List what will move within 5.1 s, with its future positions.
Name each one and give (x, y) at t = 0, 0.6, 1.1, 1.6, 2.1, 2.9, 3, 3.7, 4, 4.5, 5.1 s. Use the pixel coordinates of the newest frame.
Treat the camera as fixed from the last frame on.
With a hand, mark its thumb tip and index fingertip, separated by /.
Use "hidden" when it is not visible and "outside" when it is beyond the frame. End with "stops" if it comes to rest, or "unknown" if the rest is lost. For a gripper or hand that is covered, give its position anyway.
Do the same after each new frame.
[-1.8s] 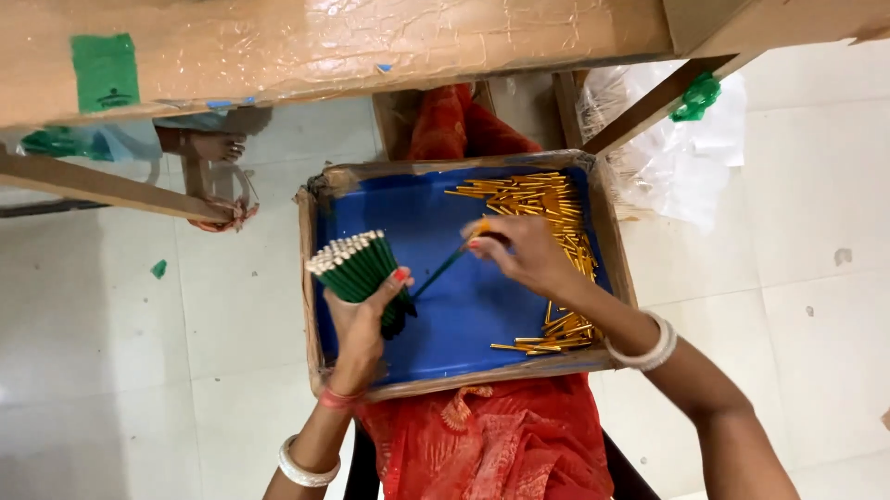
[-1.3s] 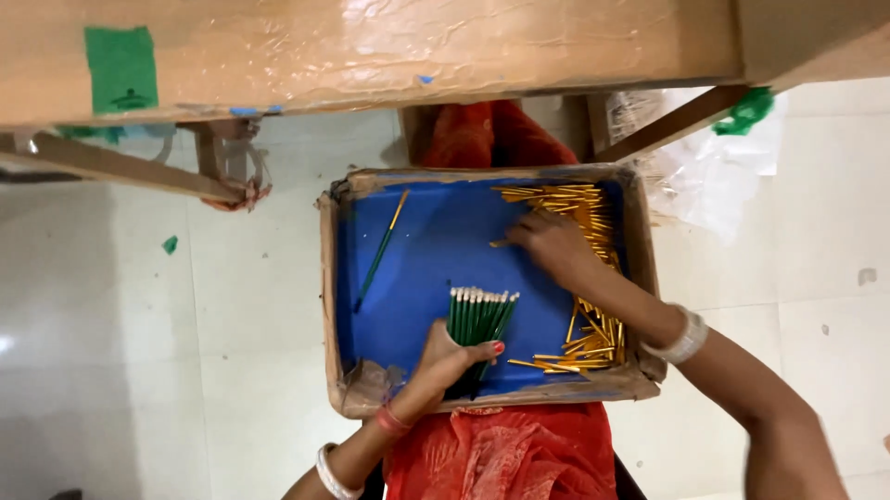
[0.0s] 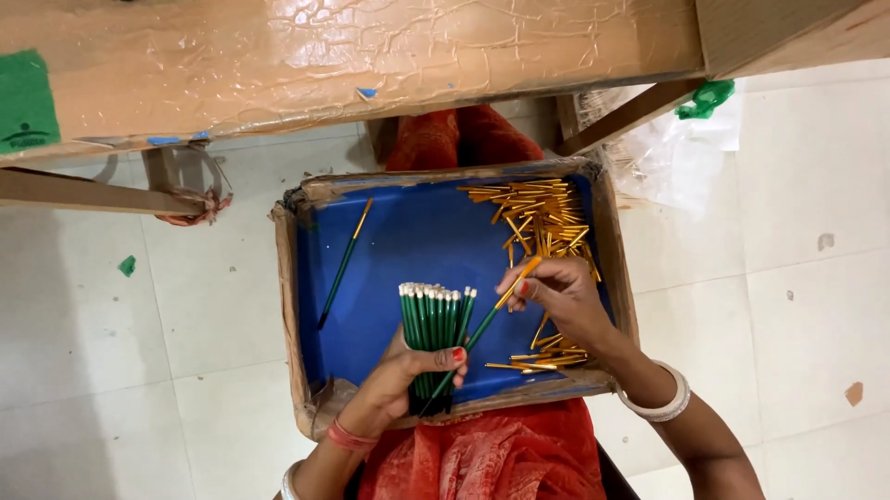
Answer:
bundle of green brush handles: (432, 333) (388, 307) (423, 333) (430, 336) (421, 328) (427, 335) (428, 334) (436, 322) (421, 322) (416, 324) (424, 332)
green paintbrush with gold tip: (487, 322) (403, 260) (367, 252) (367, 252) (367, 252) (367, 252) (367, 252) hidden hidden hidden hidden
green paintbrush with gold tip: hidden hidden (466, 333) (475, 332) (452, 292) (373, 254) (373, 254) hidden hidden hidden hidden
green paintbrush with gold tip: hidden hidden hidden hidden hidden (467, 342) (471, 340) (477, 310) (444, 293) (380, 256) hidden
left hand: (464, 352)/(461, 334) (407, 328)/(396, 299) (457, 351)/(451, 331) (461, 356)/(458, 337) (413, 344)/(417, 317) (466, 355)/(457, 342) (467, 353)/(458, 339) (466, 348)/(453, 330) (412, 340)/(414, 310) (453, 346)/(448, 334) (459, 353)/(454, 339)
right hand: (520, 282)/(507, 288) (503, 295)/(516, 268) (527, 273)/(513, 274) (520, 273)/(508, 266) (490, 284)/(481, 268) (520, 278)/(509, 279) (518, 279)/(510, 275) (493, 301)/(492, 297) (498, 266)/(486, 246) (512, 282)/(509, 271) (515, 291)/(502, 289)

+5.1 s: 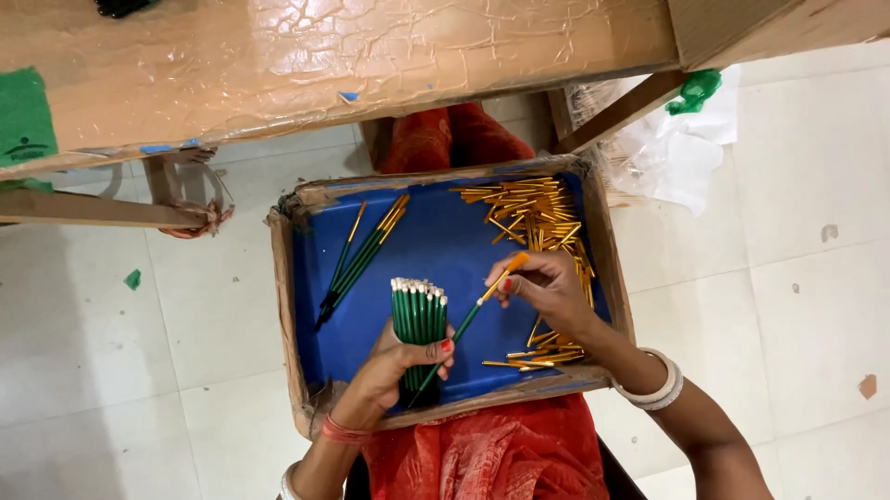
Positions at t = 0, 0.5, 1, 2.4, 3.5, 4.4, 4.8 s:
bundle of green brush handles: (419, 326) (403, 323) (457, 335) (445, 333) (445, 320) (437, 330) (440, 321)
green paintbrush with gold tip: (466, 322) (428, 283) (372, 268) hidden hidden hidden hidden
green paintbrush with gold tip: hidden hidden hidden (489, 331) (479, 290) hidden hidden
green paintbrush with gold tip: hidden hidden hidden hidden hidden (487, 339) (475, 296)
left hand: (453, 345)/(449, 333) (406, 335)/(399, 301) (484, 347)/(478, 328) (478, 354)/(473, 335) (430, 347)/(438, 312) (470, 357)/(465, 344) (431, 343)/(434, 314)
right hand: (503, 281)/(492, 280) (507, 264)/(490, 226) (566, 299)/(550, 288) (541, 276)/(536, 263) (493, 306)/(502, 273) (532, 284)/(519, 279) (504, 287)/(494, 261)

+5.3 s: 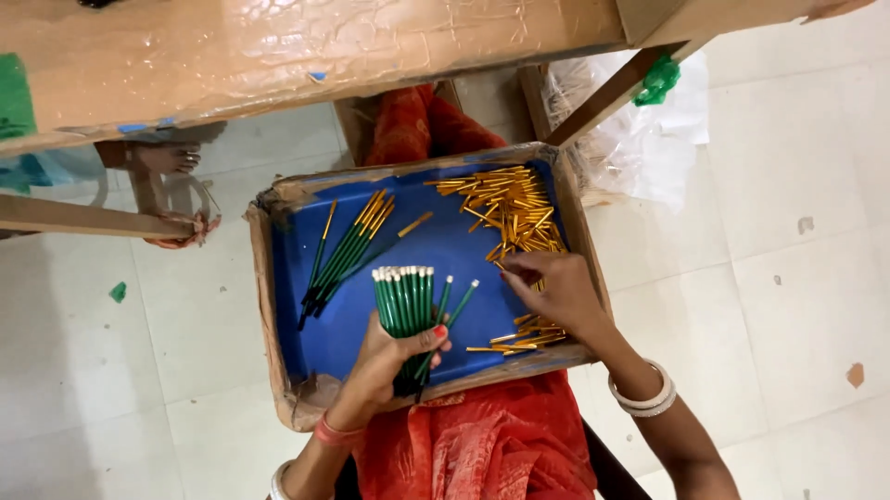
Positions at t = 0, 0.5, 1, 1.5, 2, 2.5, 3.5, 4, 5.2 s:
bundle of green brush handles: (405, 310) (415, 314) (404, 310) (406, 310) (413, 315) (412, 312) (431, 303) (422, 309) (387, 302)
green paintbrush with gold tip: (378, 251) (349, 202) (349, 202) (349, 202) (349, 202) (349, 202) hidden hidden hidden
green paintbrush with gold tip: (458, 310) (471, 313) (439, 283) (399, 214) (389, 202) (389, 202) (389, 202) hidden hidden
green paintbrush with gold tip: hidden hidden hidden (451, 321) (460, 323) (456, 326) (357, 258) hidden hidden
green paintbrush with gold tip: hidden hidden hidden hidden hidden hidden hidden (474, 296) (421, 299)
left hand: (441, 327)/(439, 314) (449, 333)/(448, 325) (397, 325)/(400, 291) (443, 330)/(440, 322) (447, 337)/(446, 329) (447, 340)/(443, 327) (455, 332)/(457, 316) (458, 338)/(458, 328) (367, 325)/(374, 299)
right hand: (507, 275)/(506, 263) (511, 270)/(496, 274) (504, 264)/(497, 251) (520, 273)/(509, 260) (496, 290)/(489, 279) (489, 295)/(477, 294) (532, 296)/(531, 284) (544, 240)/(537, 220) (501, 287)/(508, 276)

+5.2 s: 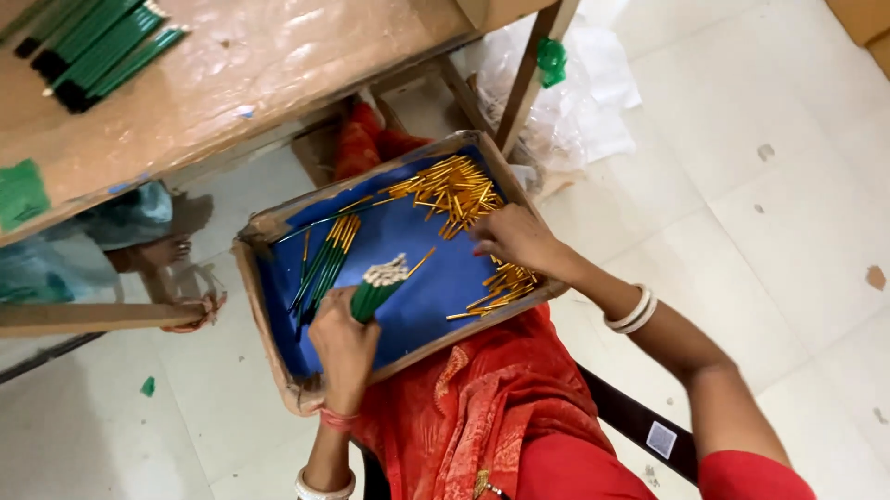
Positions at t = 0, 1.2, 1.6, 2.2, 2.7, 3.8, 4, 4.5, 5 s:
bundle of green brush handles: (375, 289) (389, 310) (393, 309) (374, 299) (378, 313) (390, 308) (401, 303) (385, 298) (404, 310)
green paintbrush with gold tip: hidden (444, 307) (448, 301) (408, 275) hidden hidden hidden hidden hidden
green paintbrush with gold tip: hidden hidden hidden hidden (435, 302) (445, 296) (429, 273) (405, 264) hidden
left hand: (364, 314)/(362, 289) (424, 326)/(427, 318) (422, 326)/(431, 321) (386, 314)/(379, 298) (415, 326)/(413, 314) (428, 328)/(426, 314) (393, 324)/(391, 293) (420, 310)/(419, 308) (442, 327)/(442, 324)
right hand: (474, 253)/(479, 242) (483, 248)/(476, 245) (478, 263)/(469, 262) (479, 260)/(478, 255) (478, 239)/(469, 238) (469, 253)/(463, 257) (476, 264)/(464, 240) (508, 295)/(504, 280) (481, 250)/(470, 251)

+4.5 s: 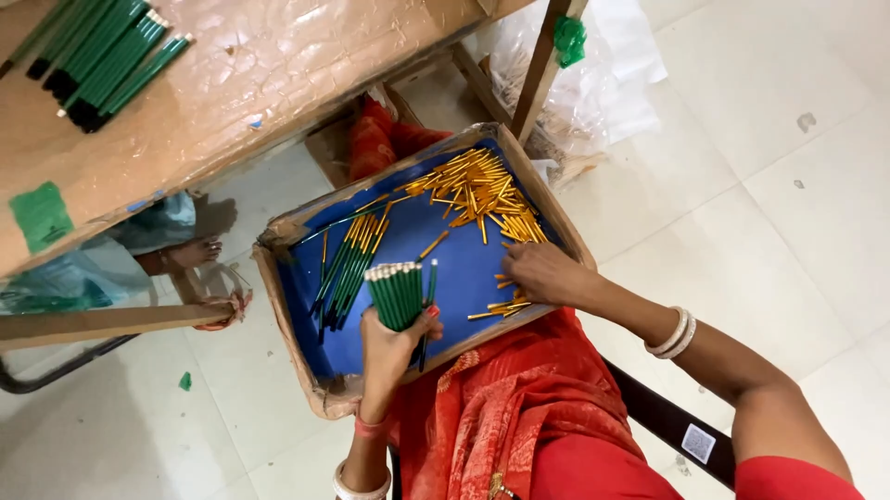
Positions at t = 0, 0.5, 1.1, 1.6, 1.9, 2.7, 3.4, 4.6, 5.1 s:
bundle of green brush handles: (396, 296) (415, 308) (415, 301) (422, 294) (425, 293) (413, 287) (408, 292) (365, 278) (404, 287)
green paintbrush with gold tip: hidden (461, 306) (444, 283) (426, 255) (422, 217) stops
left hand: (432, 307)/(431, 304) (453, 323)/(454, 320) (424, 305)/(410, 292) (449, 310)/(450, 297) (450, 306)/(453, 306) (439, 303)/(438, 303) (443, 306)/(442, 306) (396, 284)/(396, 277) (433, 298)/(435, 287)
right hand: (521, 287)/(516, 272) (489, 244)/(479, 245) (482, 249)/(476, 231) (488, 251)/(487, 244) (480, 230)/(470, 232) (472, 232)/(465, 239) (470, 228)/(463, 231) (546, 209)/(540, 163) (542, 229)/(543, 205)

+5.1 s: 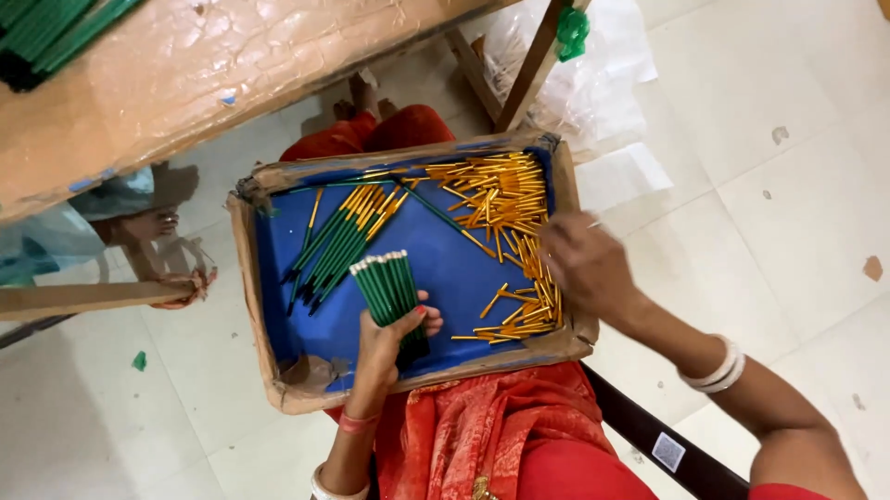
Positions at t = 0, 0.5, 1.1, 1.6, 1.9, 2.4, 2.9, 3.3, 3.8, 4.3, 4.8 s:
bundle of green brush handles: (389, 294) (419, 300) (415, 315) (412, 305) (387, 295) (384, 309) (393, 312) (400, 312) (369, 301) (392, 294) (410, 314)
green paintbrush with gold tip: hidden hidden (464, 308) (446, 294) (406, 272) hidden hidden hidden hidden hidden hidden
green paintbrush with gold tip: hidden hidden hidden hidden hidden (438, 304) (449, 306) (456, 314) (417, 273) (377, 264) hidden
left hand: (421, 309)/(423, 295) (446, 325)/(447, 316) (452, 337)/(454, 329) (428, 328)/(423, 313) (375, 324)/(370, 294) (422, 322)/(426, 311) (429, 326)/(434, 317) (436, 332)/(439, 320) (387, 310)/(383, 288) (419, 308)/(423, 294) (446, 327)/(452, 324)
right hand: (541, 245)/(544, 220) (513, 260)/(509, 248) (502, 254)/(490, 254) (477, 254)/(467, 254) (450, 203)/(452, 186) (488, 251)/(483, 247) (479, 254)/(472, 261) (488, 271)/(479, 275) (521, 195)/(507, 177) (531, 204)/(525, 193) (498, 237)/(494, 232)

